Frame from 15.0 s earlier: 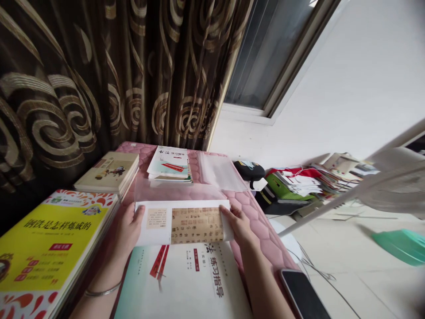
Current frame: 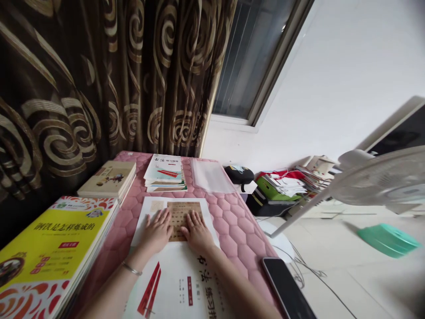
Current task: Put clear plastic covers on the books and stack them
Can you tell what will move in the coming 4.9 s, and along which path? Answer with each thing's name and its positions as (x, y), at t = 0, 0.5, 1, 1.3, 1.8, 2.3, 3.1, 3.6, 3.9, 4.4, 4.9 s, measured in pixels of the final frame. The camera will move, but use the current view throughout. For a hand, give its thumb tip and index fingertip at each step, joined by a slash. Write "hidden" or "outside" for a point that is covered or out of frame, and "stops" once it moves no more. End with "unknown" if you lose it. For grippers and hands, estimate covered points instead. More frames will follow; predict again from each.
white calligraphy workbook: (178, 261) (175, 255) (176, 254) (175, 252) (177, 255) (177, 262) (176, 259) (179, 255) (177, 255) (179, 255) (175, 257)
left hand: (168, 227)/(171, 214) (175, 217)/(173, 206) (173, 211)/(172, 200) (169, 211)/(173, 201) (164, 210)/(161, 198) (174, 225)/(177, 214) (147, 226)/(148, 215) (179, 213)/(178, 202) (169, 210)/(168, 200) (170, 210)/(169, 200) (143, 226)/(143, 217)
right hand: (181, 227)/(186, 215) (190, 228)/(196, 216) (182, 219)/(190, 210) (165, 208)/(169, 200) (190, 207)/(197, 200) (190, 208)/(197, 200) (199, 222)/(204, 213) (199, 223)/(203, 214) (186, 216)/(193, 208) (189, 206)/(194, 199) (194, 208)/(200, 201)

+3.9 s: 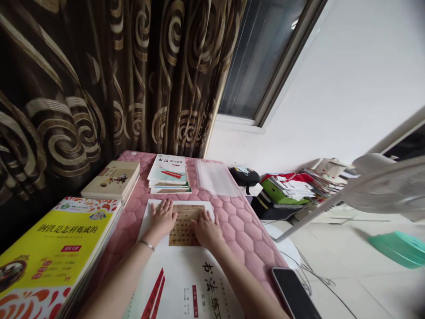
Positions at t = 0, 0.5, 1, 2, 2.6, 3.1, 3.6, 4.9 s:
white calligraphy workbook: (181, 261) (182, 260) (178, 262) (174, 257) (173, 256) (178, 260) (175, 257) (177, 255)
left hand: (173, 213)/(172, 201) (173, 213)/(173, 202) (146, 229)/(146, 219) (145, 236)/(147, 225) (145, 235)/(146, 224) (144, 232)/(144, 222) (211, 236)/(206, 221) (215, 237)/(211, 221)
right hand: (191, 220)/(198, 211) (193, 209)/(198, 202) (198, 211)/(204, 203) (147, 206)/(153, 203) (149, 200)/(154, 201) (190, 225)/(189, 220) (209, 219)/(206, 219) (210, 202)/(216, 205)

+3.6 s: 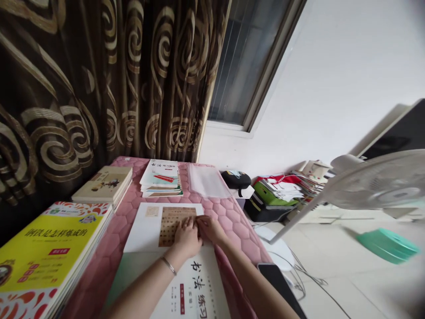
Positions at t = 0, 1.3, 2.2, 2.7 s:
left hand: (201, 236)/(197, 222) (205, 237)/(201, 222) (205, 235)/(201, 221) (160, 215)/(160, 204)
right hand: (200, 221)/(197, 221) (201, 204)/(207, 207) (202, 203)/(207, 208) (201, 203)/(204, 204)

